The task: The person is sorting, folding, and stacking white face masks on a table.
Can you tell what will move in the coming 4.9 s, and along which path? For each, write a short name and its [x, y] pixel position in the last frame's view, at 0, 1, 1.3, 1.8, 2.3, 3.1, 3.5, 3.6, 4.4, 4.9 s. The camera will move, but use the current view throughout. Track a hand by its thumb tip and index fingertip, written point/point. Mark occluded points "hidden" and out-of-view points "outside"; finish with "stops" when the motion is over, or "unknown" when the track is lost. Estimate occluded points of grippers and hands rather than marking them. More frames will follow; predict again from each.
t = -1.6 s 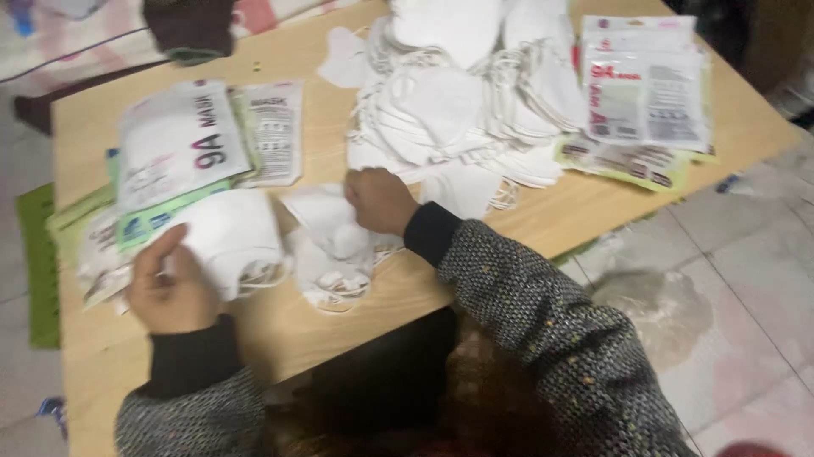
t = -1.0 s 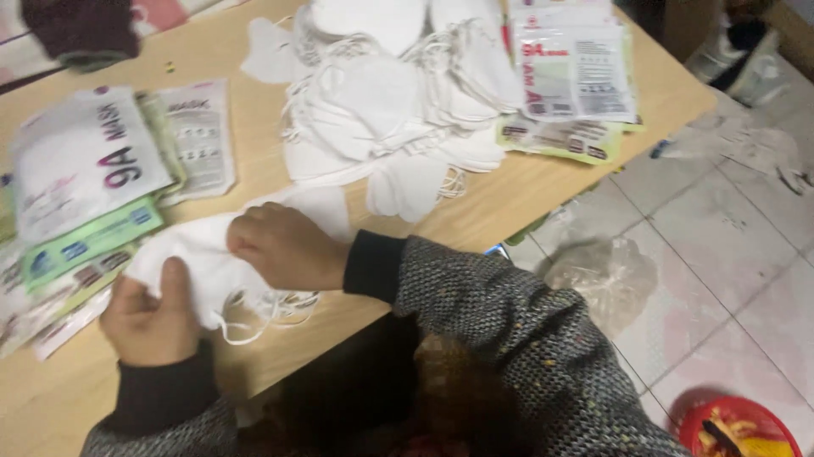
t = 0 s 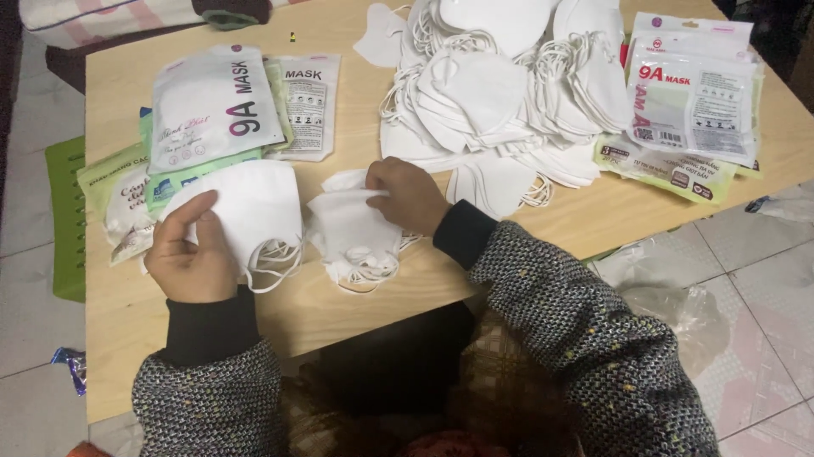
stack of white face masks: [244, 218] [297, 229] [290, 229] [250, 214] [306, 232] [296, 226] [310, 235] [309, 235] [302, 228] [297, 248]
white folded face mask: [351, 222] [325, 236] [318, 233] [376, 147] [319, 224] hidden hidden hidden hidden hidden
white folded face mask: hidden hidden hidden hidden hidden [368, 154] [322, 216] [325, 218] [321, 191] [320, 205]
left hand: [208, 219]/[211, 202] [256, 210]/[259, 206] [224, 213]/[235, 213] [172, 214]/[176, 212] [237, 210]/[257, 219] [230, 215]/[240, 211] [257, 208]/[261, 210] [284, 212]/[269, 210] [260, 217]/[247, 203] [232, 202]/[243, 194]
right hand: [375, 204]/[376, 192] [363, 193]/[359, 189] [369, 224]/[356, 208] [407, 137]/[399, 137] [355, 189]/[357, 200] [416, 117]/[401, 139] [353, 186]/[350, 200] [349, 199]/[345, 211] [364, 183]/[365, 188] [377, 183]/[371, 168]

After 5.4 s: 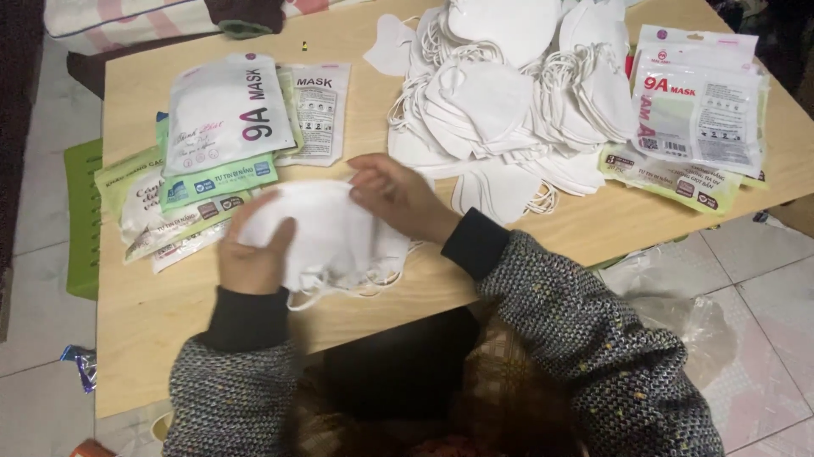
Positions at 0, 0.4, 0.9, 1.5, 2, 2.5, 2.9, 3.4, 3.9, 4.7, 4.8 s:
stack of white face masks: [312, 239] [266, 220] [280, 231] [298, 236] [304, 242] [306, 239] [300, 236] [295, 236] [338, 251] stops
white folded face mask: hidden [373, 229] [388, 208] [395, 206] [370, 205] [314, 226] hidden hidden hidden hidden hidden
white folded face mask: hidden hidden hidden hidden hidden hidden [395, 204] [388, 178] [348, 234] stops
left hand: [293, 224]/[274, 195] [242, 217]/[210, 176] [250, 221]/[221, 180] [266, 221]/[237, 178] [277, 221]/[272, 194] [268, 216]/[261, 200] [257, 215]/[248, 198] [252, 219]/[259, 206] [291, 214]/[294, 215] [288, 212]/[292, 223] [291, 212]/[294, 223]
right hand: [350, 194]/[347, 163] [386, 225]/[388, 199] [414, 194]/[419, 165] [417, 203]/[419, 182] [383, 199]/[387, 184] [401, 190]/[402, 173] [417, 202]/[421, 176] [408, 156]/[414, 147] [374, 199]/[371, 194] [368, 231]/[370, 208] [372, 226]/[373, 210]

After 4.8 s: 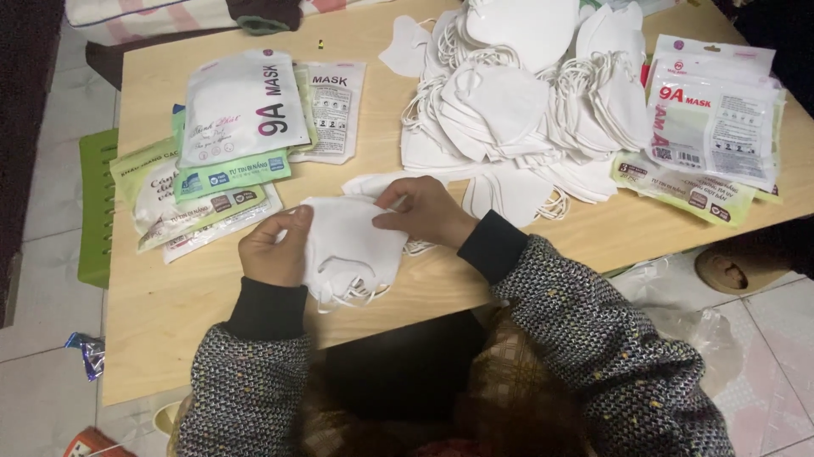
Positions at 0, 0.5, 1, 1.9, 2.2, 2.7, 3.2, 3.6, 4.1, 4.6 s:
stack of white face masks: [348, 248] [320, 246] [329, 239] [319, 236] [326, 239] [340, 252] [323, 239] [306, 237] [314, 236] [314, 234]
white folded face mask: [354, 235] [378, 205] [334, 229] hidden hidden hidden hidden hidden hidden hidden
white folded face mask: hidden hidden hidden [395, 209] [397, 206] [379, 206] [321, 224] hidden hidden hidden
white folded face mask: hidden hidden hidden hidden hidden hidden hidden [378, 219] [377, 166] [309, 219]
left hand: [301, 207]/[304, 218] [268, 208]/[278, 220] [297, 213]/[274, 200] [271, 212]/[261, 181] [278, 227]/[294, 210] [298, 203]/[316, 215] [268, 217]/[272, 207] [248, 215]/[259, 197] [262, 206]/[267, 197] [273, 213]/[259, 187]
right hand: [381, 224]/[383, 208] [407, 172]/[406, 163] [400, 183]/[400, 174] [413, 214]/[404, 199] [417, 181]/[408, 181] [399, 169]/[378, 169] [400, 177]/[385, 163] [389, 225]/[390, 206] [424, 146]/[419, 140] [422, 189]/[438, 175]

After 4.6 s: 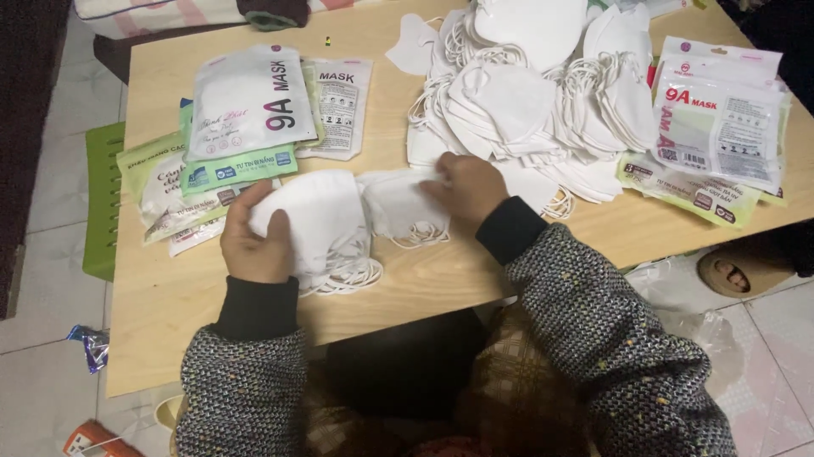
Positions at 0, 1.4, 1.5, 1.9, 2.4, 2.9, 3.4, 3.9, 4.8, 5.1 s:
stack of white face masks: [318, 228] [343, 243] [356, 242] [327, 232] [324, 231] [315, 231] [347, 245] [318, 233] [326, 236] [326, 235]
white folded face mask: [404, 203] [353, 217] [359, 229] hidden hidden hidden hidden hidden hidden hidden
white folded face mask: hidden hidden hidden [396, 198] [396, 201] [401, 186] [346, 231] hidden hidden hidden
left hand: [277, 207]/[264, 181] [321, 213]/[309, 203] [322, 217]/[314, 204] [289, 223]/[282, 207] [278, 214]/[282, 201] [264, 211]/[270, 201] [309, 213]/[310, 215] [273, 212]/[267, 185] [280, 218]/[288, 205] [281, 217]/[289, 203]
right hand: [426, 186]/[443, 172] [387, 208]/[389, 195] [373, 217]/[375, 198] [423, 202]/[424, 172] [436, 187]/[432, 185] [440, 163]/[425, 151] [387, 216]/[371, 200] [429, 202]/[439, 176] [431, 192]/[436, 174] [438, 167]/[438, 159]

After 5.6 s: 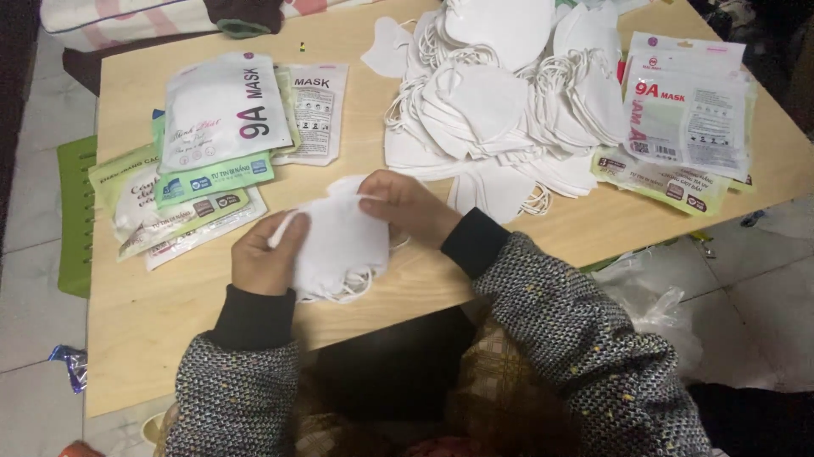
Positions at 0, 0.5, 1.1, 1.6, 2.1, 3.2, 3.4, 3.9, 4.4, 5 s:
stack of white face masks: [333, 251] [311, 248] [300, 239] [321, 253] [302, 239] [307, 238] [307, 240] [304, 245] [311, 256] [327, 253]
white folded face mask: hidden [372, 204] [380, 186] [331, 228] [297, 221] hidden hidden hidden hidden hidden
white folded face mask: hidden hidden hidden hidden [379, 206] [382, 200] [369, 169] [294, 225] hidden hidden
white folded face mask: hidden hidden hidden hidden hidden hidden hidden [378, 204] [378, 199] [332, 226]
left hand: [299, 218]/[295, 212] [262, 226]/[262, 219] [245, 219]/[247, 214] [263, 208]/[282, 212] [254, 218]/[241, 191] [252, 228]/[257, 213] [252, 222]/[256, 212] [248, 217]/[250, 210] [273, 236]/[265, 228] [274, 220]/[290, 212]
right hand: [364, 206]/[361, 198] [407, 203]/[404, 182] [421, 172]/[415, 171] [384, 211]/[375, 202] [406, 211]/[403, 193] [413, 182]/[411, 171] [407, 154]/[408, 148] [393, 191]/[398, 176] [406, 194]/[410, 178] [363, 214]/[364, 211]

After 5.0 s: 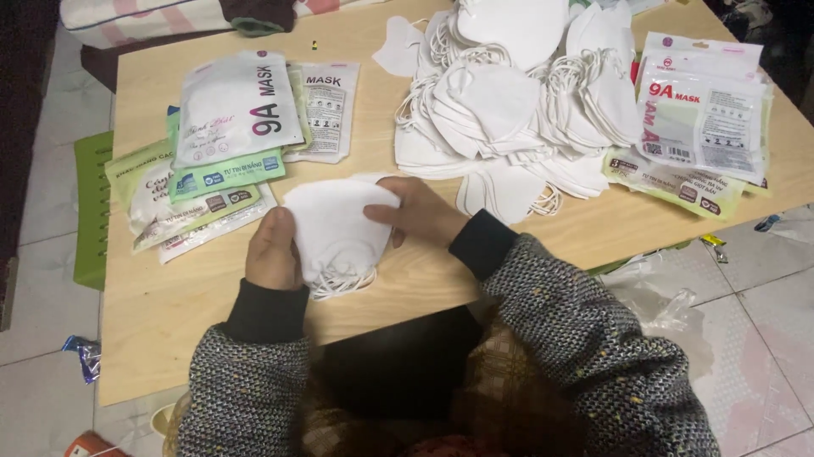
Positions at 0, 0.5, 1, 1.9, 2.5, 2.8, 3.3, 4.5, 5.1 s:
stack of white face masks: [333, 249] [304, 233] [318, 238] [197, 208] [259, 213] [316, 222] [331, 232] [332, 229] [334, 241]
white folded face mask: [338, 222] [296, 215] hidden hidden hidden hidden hidden hidden hidden
white folded face mask: hidden [378, 202] [381, 157] hidden hidden hidden hidden hidden hidden
small bunch of white face masks: hidden hidden hidden [317, 254] [398, 202] [405, 209] [421, 205] stops
left hand: [281, 215]/[297, 208] [260, 214]/[256, 202] [270, 225]/[280, 203] [159, 230]/[119, 204] [214, 220]/[201, 201] [282, 224]/[270, 201] [302, 233]/[303, 218] [311, 224]/[310, 219] [303, 232]/[303, 215]
right hand: [368, 210]/[370, 207] [396, 203]/[407, 178] [408, 155]/[413, 143] [315, 241]/[324, 195] [398, 233]/[379, 197] [399, 235]/[390, 189] [442, 201]/[443, 188] [341, 255]/[336, 241] [431, 215]/[426, 207]

